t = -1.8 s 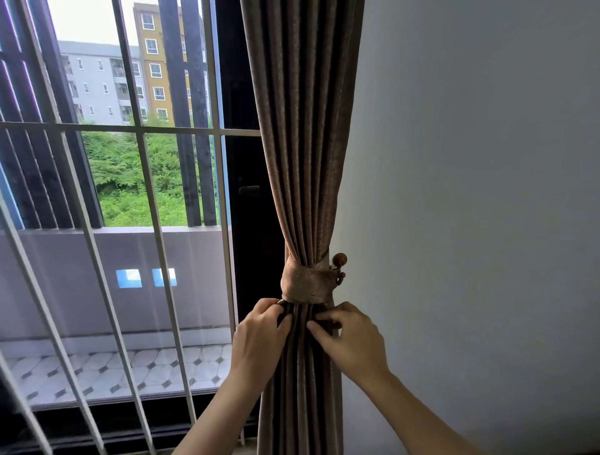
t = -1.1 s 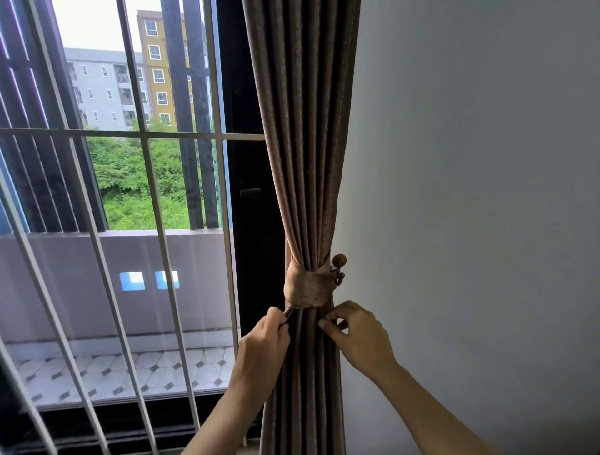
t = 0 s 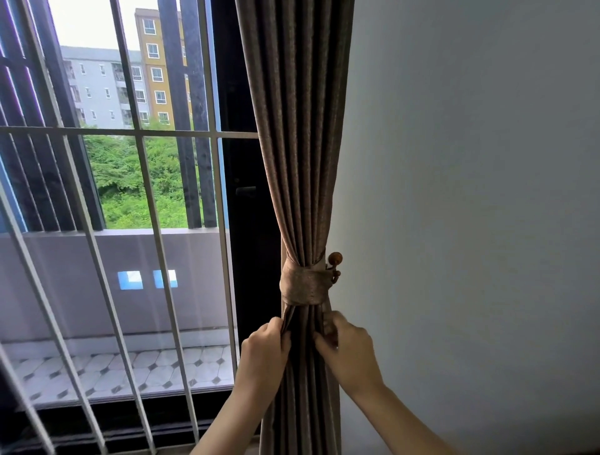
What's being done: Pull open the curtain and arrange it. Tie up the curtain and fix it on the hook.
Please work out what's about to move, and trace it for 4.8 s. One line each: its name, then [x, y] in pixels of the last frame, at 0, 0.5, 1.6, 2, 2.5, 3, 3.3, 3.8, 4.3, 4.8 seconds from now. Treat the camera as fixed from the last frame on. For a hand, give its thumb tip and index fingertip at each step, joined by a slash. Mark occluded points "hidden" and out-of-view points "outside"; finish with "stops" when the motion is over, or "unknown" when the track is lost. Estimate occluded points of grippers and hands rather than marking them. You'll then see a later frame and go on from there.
left hand: [287, 329]/[281, 339] [232, 288]/[220, 266] outside unknown
right hand: [314, 330]/[317, 321] [260, 323]/[259, 292] outside outside unknown

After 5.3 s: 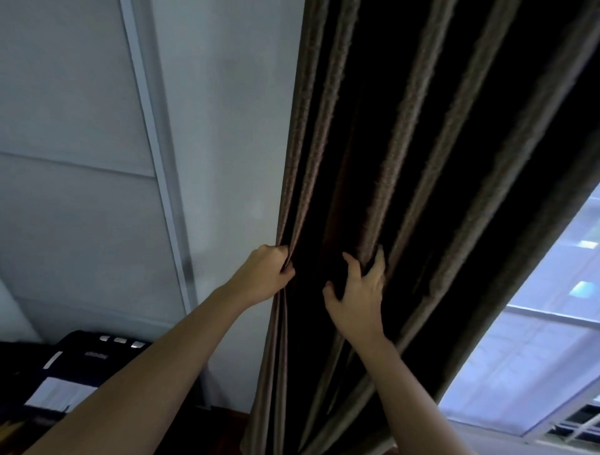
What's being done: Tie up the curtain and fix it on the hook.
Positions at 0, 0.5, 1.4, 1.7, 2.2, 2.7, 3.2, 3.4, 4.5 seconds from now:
brown pleated curtain: [398, 220] [405, 222] [398, 229] [405, 235] [413, 243] [419, 249] [401, 253] [400, 244] [391, 243]
left hand: [290, 263]/[281, 269] [301, 265]/[297, 274] [302, 268]/[295, 271] [314, 271]/[306, 274] [331, 273]/[327, 278] [353, 281]/[340, 279] [323, 280]/[315, 283] [327, 279]/[322, 283] [326, 267]/[314, 272]
right hand: [326, 285]/[344, 254] [297, 358]/[290, 319] [360, 280]/[379, 246] [337, 320]/[335, 283] [317, 353]/[314, 313] [322, 360]/[315, 331] [370, 301]/[386, 270] [336, 324]/[338, 282] [393, 304]/[443, 276]

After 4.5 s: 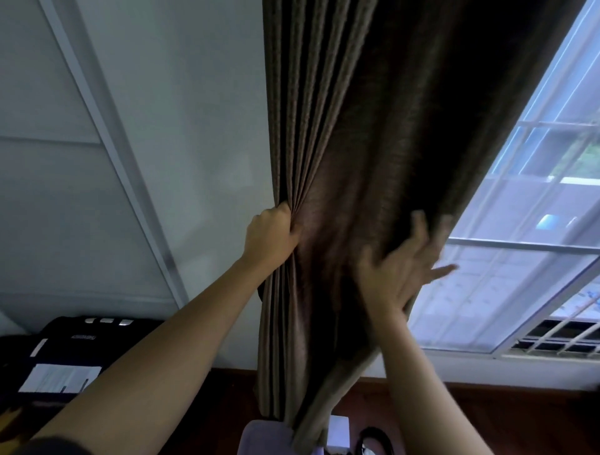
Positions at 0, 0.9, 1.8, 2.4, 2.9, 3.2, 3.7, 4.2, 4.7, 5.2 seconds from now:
brown pleated curtain: [361, 188] [328, 178] [326, 173] [332, 184] [336, 187] [337, 190] [324, 186] [241, 170] [189, 156] [238, 162]
brown fabric tieback: [266, 289] [266, 289] [266, 289] [266, 289] [266, 289] [266, 289] [272, 268] [277, 248] [267, 280] [314, 275]
left hand: [297, 219]/[285, 225] [322, 229]/[308, 228] [304, 233]/[312, 232] [301, 240]/[290, 207] [321, 226]/[311, 228] [330, 242]/[335, 239] [355, 229]/[335, 212] [261, 197]/[248, 177] [212, 175]/[198, 156] [258, 183]/[243, 169]
right hand: [366, 247]/[413, 214] [294, 296]/[302, 245] [340, 202]/[318, 198] [364, 200]/[329, 198] [352, 236]/[330, 231] [341, 236]/[324, 226] [292, 247]/[284, 240] [283, 250]/[281, 248] [263, 254]/[260, 258] [307, 254]/[304, 252]

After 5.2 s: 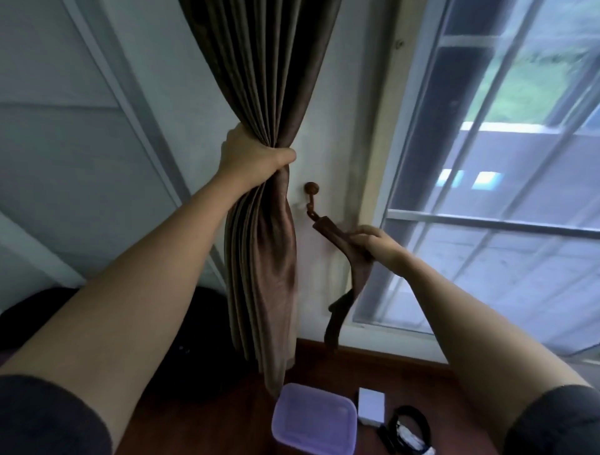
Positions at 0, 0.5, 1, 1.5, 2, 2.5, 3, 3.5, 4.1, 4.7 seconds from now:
brown pleated curtain: [267, 127] [362, 133] [409, 132] [405, 128] [402, 129] [397, 146] [401, 150] [403, 146] [398, 150] [390, 147]
brown fabric tieback: [359, 265] [431, 243] [402, 273] [349, 250] [322, 235] [346, 233] [345, 229] [360, 226] [374, 242] [380, 239]
left hand: [292, 154]/[274, 135] [381, 170]/[363, 155] [424, 162]/[396, 139] [427, 167]/[400, 146] [425, 164]/[404, 146] [341, 217]/[352, 199] [342, 237]/[334, 228] [355, 201]/[349, 194] [378, 269]/[385, 212] [386, 250]/[380, 222]
right hand: [351, 238]/[347, 236] [403, 223]/[420, 229] [391, 235]/[398, 227] [361, 231]/[357, 222] [352, 203]/[384, 207] [366, 218]/[389, 201] [368, 229]/[390, 206] [368, 238]/[385, 212] [384, 252]/[377, 229] [401, 245]/[389, 211]

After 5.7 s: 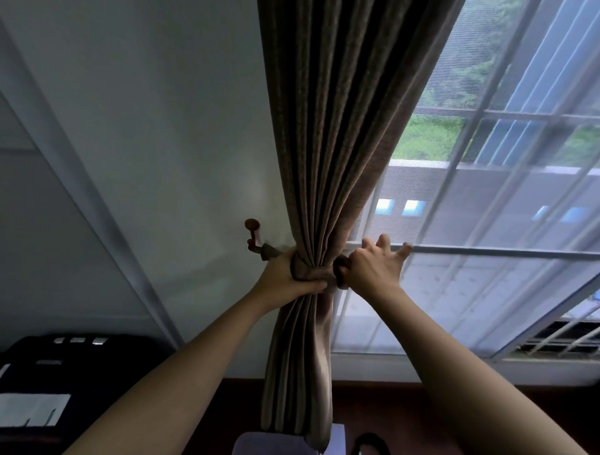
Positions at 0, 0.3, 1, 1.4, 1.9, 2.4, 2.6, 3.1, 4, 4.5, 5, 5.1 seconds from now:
brown pleated curtain: [326, 188] [325, 190] [327, 188] [328, 188] [326, 186] [323, 179] [325, 180] [322, 181] [321, 181] [319, 176] stops
brown fabric tieback: [319, 272] [325, 269] [322, 267] [324, 273] [294, 265] [286, 262] [286, 262] [283, 262] [287, 262] [284, 263] [292, 259] [290, 262]
left hand: [325, 285]/[318, 254] [326, 280]/[311, 251] [320, 274]/[314, 284] [316, 276]/[305, 284] [273, 264]/[282, 258] [254, 241]/[237, 241] [258, 243]/[243, 236] [250, 248]/[257, 256] [250, 239]/[249, 234] [253, 246]/[247, 242] [252, 245]/[252, 240] [247, 251]/[245, 245]
right hand: [339, 260]/[354, 266] [342, 265]/[358, 280] [327, 316]/[336, 317] [318, 335]/[308, 320] [303, 242]/[327, 229] [297, 242]/[321, 228] [297, 242]/[321, 228] [295, 240]/[320, 229] [295, 241]/[319, 228] [296, 240]/[319, 230] [294, 242]/[315, 224] [301, 250]/[316, 225]

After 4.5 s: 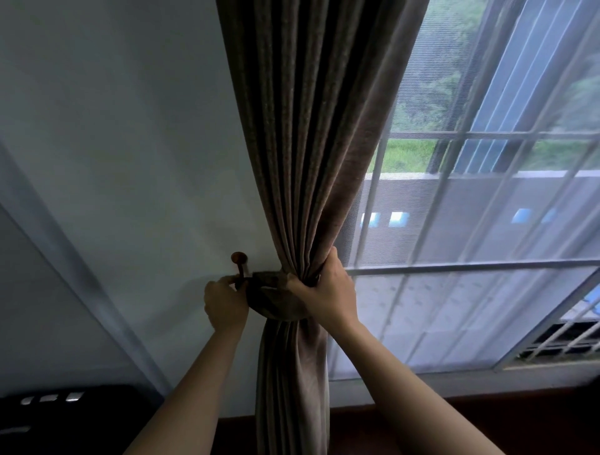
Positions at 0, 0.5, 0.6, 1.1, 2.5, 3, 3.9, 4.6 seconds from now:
brown pleated curtain: [307, 206] [307, 208] [304, 209] [289, 224] [285, 227] [290, 229] [289, 225] [293, 227]
left hand: [242, 281]/[235, 277] [240, 281]/[240, 276] [236, 288]/[233, 282] [266, 316]/[262, 292] [241, 329]/[237, 332] [257, 345]/[258, 336] [257, 335]/[252, 337] [261, 347]/[257, 333]
right hand: [288, 276]/[311, 262] [286, 277]/[306, 255] [294, 286]/[308, 256] [298, 324]/[288, 283] [290, 333]/[297, 330] [300, 333]/[305, 317] [271, 336]/[272, 336] [299, 346]/[299, 333]

